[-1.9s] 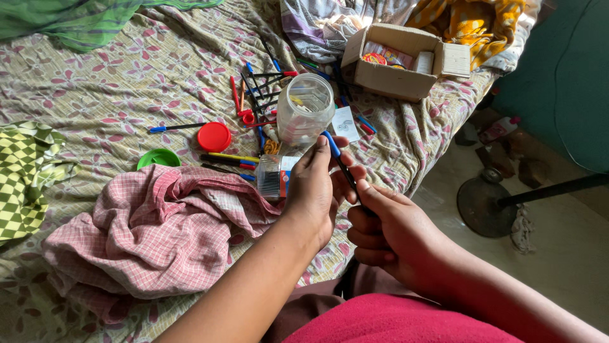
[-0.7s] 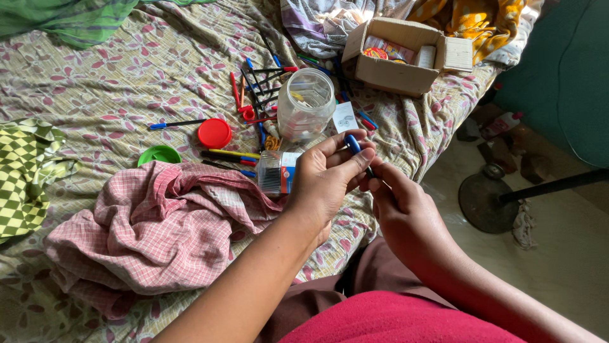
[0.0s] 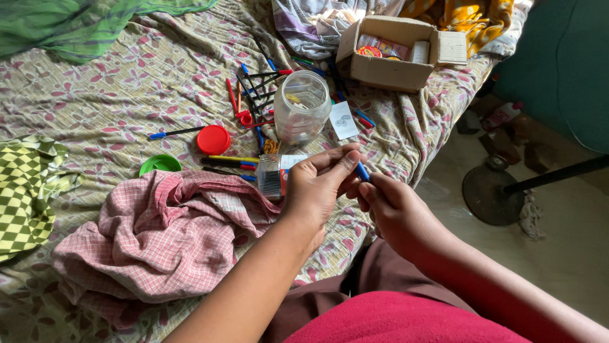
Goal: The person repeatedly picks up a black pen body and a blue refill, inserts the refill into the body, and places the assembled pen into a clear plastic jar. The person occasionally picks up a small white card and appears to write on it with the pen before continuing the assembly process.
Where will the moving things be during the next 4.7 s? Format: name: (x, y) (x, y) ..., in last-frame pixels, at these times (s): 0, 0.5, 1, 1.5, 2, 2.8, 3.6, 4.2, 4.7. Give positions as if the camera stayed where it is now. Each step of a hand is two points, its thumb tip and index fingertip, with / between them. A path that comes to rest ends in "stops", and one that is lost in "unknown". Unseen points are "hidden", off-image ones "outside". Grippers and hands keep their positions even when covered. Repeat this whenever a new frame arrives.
black pen with blue cap: (363, 172) (357, 173) (355, 179) (342, 180) (368, 183) (345, 149) (366, 179) (358, 173) (380, 189)
clear plastic pen jar with blue label: (274, 177) (274, 177) (274, 177) (274, 177) (274, 177) (274, 177) (274, 177) (274, 177) (311, 160)
left hand: (356, 153)/(362, 149) (346, 156)/(350, 153) (337, 154)/(336, 156) (318, 146)/(321, 149) (365, 147)/(386, 150) (343, 170)/(352, 189) (335, 163)/(354, 170) (322, 139)/(333, 160) (296, 198)/(295, 149)
right hand: (360, 186)/(354, 200) (360, 185)/(370, 215) (365, 203)/(363, 192) (387, 208)/(384, 223) (386, 207)/(390, 244) (381, 212)/(376, 215) (407, 172)/(396, 180) (396, 172)/(388, 179) (405, 185)/(401, 191)

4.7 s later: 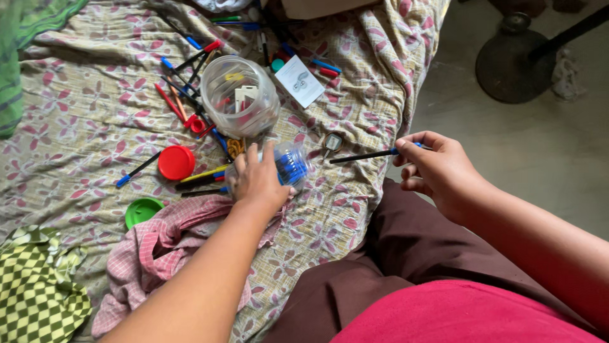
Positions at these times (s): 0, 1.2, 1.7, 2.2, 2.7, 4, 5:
black pen with blue cap: (375, 154) (328, 178) (312, 197) hidden hidden hidden hidden
clear plastic pen jar with blue label: (284, 169) (300, 183) (303, 199) (303, 202) (294, 197) (294, 145) (298, 149)
left hand: (292, 192)/(269, 142) (309, 216)/(269, 165) (313, 232)/(274, 181) (309, 234)/(271, 185) (315, 229)/(260, 185) (315, 170)/(260, 143) (317, 181)/(266, 141)
right hand: (401, 142)/(399, 147) (343, 178)/(336, 165) (323, 195)/(319, 185) (327, 193)/(323, 180) (332, 196)/(320, 178) (364, 183)/(347, 165) (346, 130)/(305, 111)

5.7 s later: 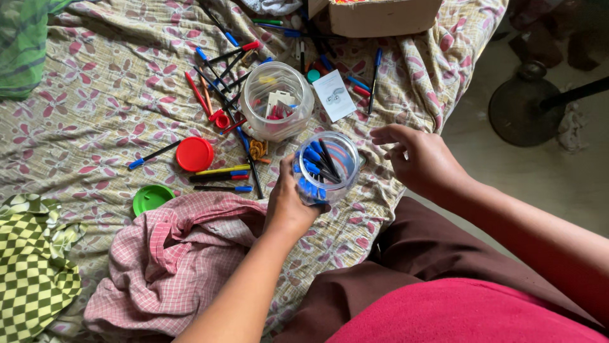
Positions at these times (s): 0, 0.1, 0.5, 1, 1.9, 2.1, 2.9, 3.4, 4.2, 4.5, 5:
clear plastic pen jar with blue label: (325, 169) (331, 168) (346, 147) (351, 142) (351, 153) (343, 158) (324, 167) (327, 177) (309, 173) (308, 174) (322, 174)
black pen with blue cap: (374, 82) (374, 82) (374, 82) (374, 82) (406, 94) (406, 81) (337, 159) hidden hidden hidden hidden
left hand: (330, 207)/(295, 157) (334, 205)/(303, 156) (350, 183)/(313, 139) (353, 177)/(320, 135) (339, 187)/(315, 137) (340, 192)/(310, 143) (333, 196)/(294, 151) (335, 202)/(298, 158) (326, 203)/(276, 147) (315, 199)/(283, 153) (289, 199)/(272, 180)
right hand: (397, 152)/(375, 135) (394, 150)/(372, 134) (398, 130)/(381, 116) (385, 129)/(363, 110) (390, 115)/(394, 96) (393, 86)/(393, 83) (345, 173)/(342, 156) (348, 175)/(337, 165) (344, 193)/(323, 172) (348, 200)/(319, 174) (344, 182)/(327, 167)

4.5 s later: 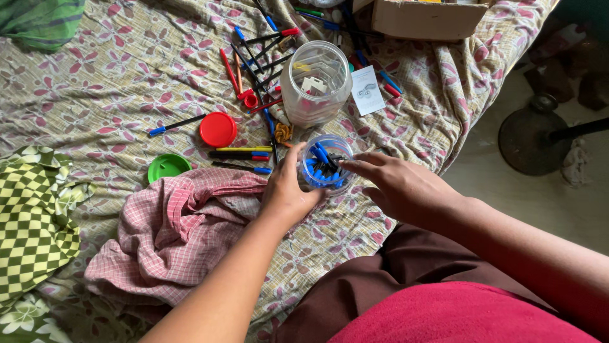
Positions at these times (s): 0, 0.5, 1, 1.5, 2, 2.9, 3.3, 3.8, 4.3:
clear plastic pen jar with blue label: (324, 166) (336, 170) stops
black pen with blue cap: (239, 155) (239, 155) (239, 155) (271, 159) (270, 138) (453, 207) outside outside outside
left hand: (326, 192)/(300, 142) (295, 192)/(280, 170) (288, 173)/(269, 161) (281, 171)/(280, 174) (270, 163)/(258, 154) (380, 154)/(373, 131) (423, 138)/(420, 128) (567, 154)/(583, 134) outside
right hand: (365, 195)/(339, 165) (364, 176)/(349, 158) (369, 149)/(359, 147) (368, 137)/(360, 136) (368, 131)/(355, 130) (390, 173)/(386, 154) (462, 183)/(452, 149) (562, 187)/(544, 178) outside

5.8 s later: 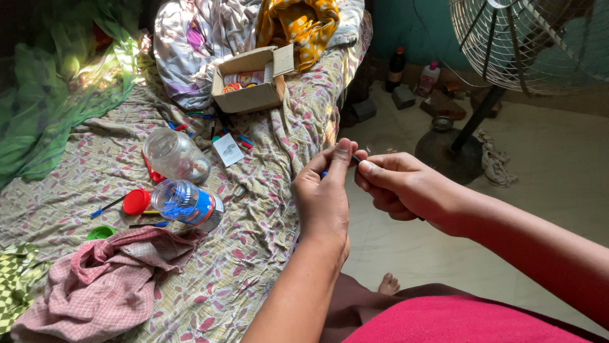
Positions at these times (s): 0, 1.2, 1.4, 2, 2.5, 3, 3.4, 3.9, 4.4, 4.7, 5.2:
black pen with blue cap: (360, 162) (359, 169) (348, 164) (373, 157) (376, 154) (367, 160) (388, 138) (388, 146) (376, 154) (399, 156) (446, 148)
left hand: (342, 142)/(356, 148) (323, 141)/(326, 140) (311, 141)/(319, 140) (354, 136)/(372, 129) (368, 136)/(379, 136) (336, 124)/(360, 133) (378, 140)/(388, 125) (357, 128)/(366, 145) (373, 147)/(388, 156) (395, 150)/(412, 170) (439, 192)/(447, 208)
right hand: (364, 164)/(370, 188) (368, 165)/(364, 193) (364, 171)/(372, 194) (386, 157)/(393, 181) (390, 155)/(374, 157) (381, 161)/(380, 180) (406, 144)/(405, 167) (407, 154)/(403, 177) (402, 150)/(381, 161) (409, 125)/(390, 145) (453, 114)/(444, 134)

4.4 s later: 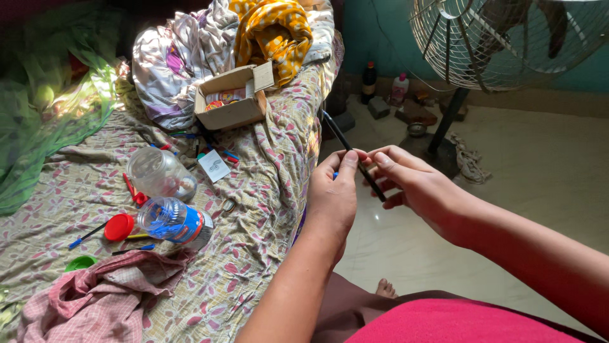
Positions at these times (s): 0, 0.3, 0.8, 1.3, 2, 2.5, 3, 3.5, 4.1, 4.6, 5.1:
black pen with blue cap: (356, 158) (378, 158) (421, 146) (417, 153) (410, 157) (424, 163) (405, 154) (358, 148) (326, 165) (318, 173) (329, 184)
left hand: (352, 152)/(367, 159) (374, 153)/(392, 171) (420, 189)/(429, 204) (425, 196)/(424, 219) (405, 177)/(413, 204) (421, 190)/(413, 213) (390, 182)/(393, 213) (352, 155)/(368, 176) (305, 156)/(327, 163) (286, 160)/(304, 168) (307, 169)/(317, 171)
right hand: (380, 152)/(361, 165) (384, 128)/(368, 149) (424, 114)/(418, 133) (418, 115)/(408, 136) (411, 130)/(402, 150) (430, 121)/(418, 159) (391, 157)/(381, 165) (371, 156)/(381, 191) (370, 188)/(340, 163) (342, 192)/(325, 167) (337, 191)/(355, 187)

